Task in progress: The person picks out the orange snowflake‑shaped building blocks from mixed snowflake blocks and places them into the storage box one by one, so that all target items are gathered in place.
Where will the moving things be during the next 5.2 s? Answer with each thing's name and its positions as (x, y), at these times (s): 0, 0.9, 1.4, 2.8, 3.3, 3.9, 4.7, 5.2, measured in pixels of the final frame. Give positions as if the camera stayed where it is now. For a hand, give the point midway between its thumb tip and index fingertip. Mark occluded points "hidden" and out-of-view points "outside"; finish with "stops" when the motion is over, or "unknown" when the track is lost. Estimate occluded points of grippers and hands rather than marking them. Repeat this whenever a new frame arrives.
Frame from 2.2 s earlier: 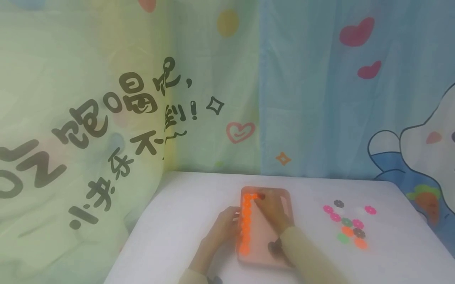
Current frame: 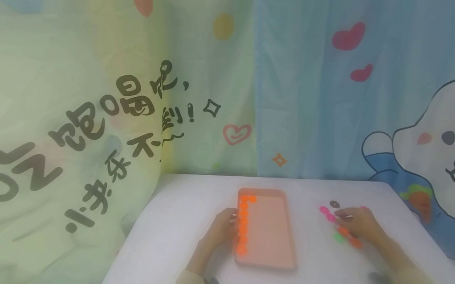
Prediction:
orange snowflake block: (343, 231) (343, 230) (343, 230) (343, 230) (332, 221) (320, 209) (282, 195) (260, 198)
right hand: (337, 215) (343, 227) stops

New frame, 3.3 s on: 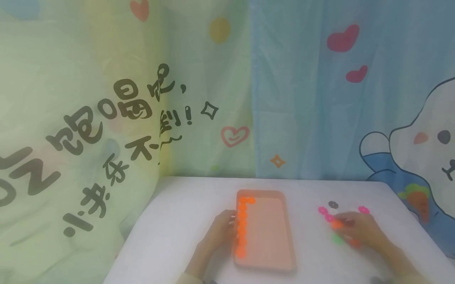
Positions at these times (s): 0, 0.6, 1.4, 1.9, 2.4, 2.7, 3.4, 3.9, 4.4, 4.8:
orange snowflake block: (331, 221) (318, 210) (280, 196) (258, 199) (253, 205) stops

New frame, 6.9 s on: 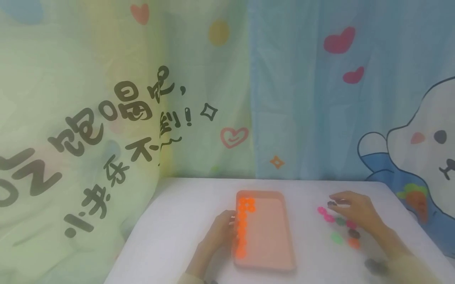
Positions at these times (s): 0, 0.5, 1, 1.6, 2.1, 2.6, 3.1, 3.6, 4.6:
right hand: (332, 200) (345, 216) (350, 231) (352, 233) (352, 233) stops

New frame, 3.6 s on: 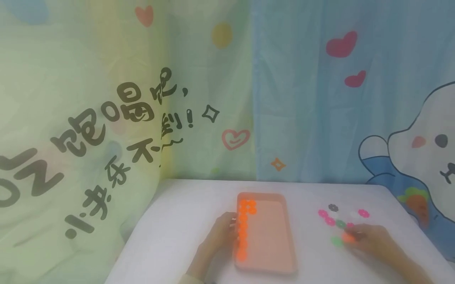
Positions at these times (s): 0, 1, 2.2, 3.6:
orange snowflake block: hidden hidden (255, 206) (252, 217)

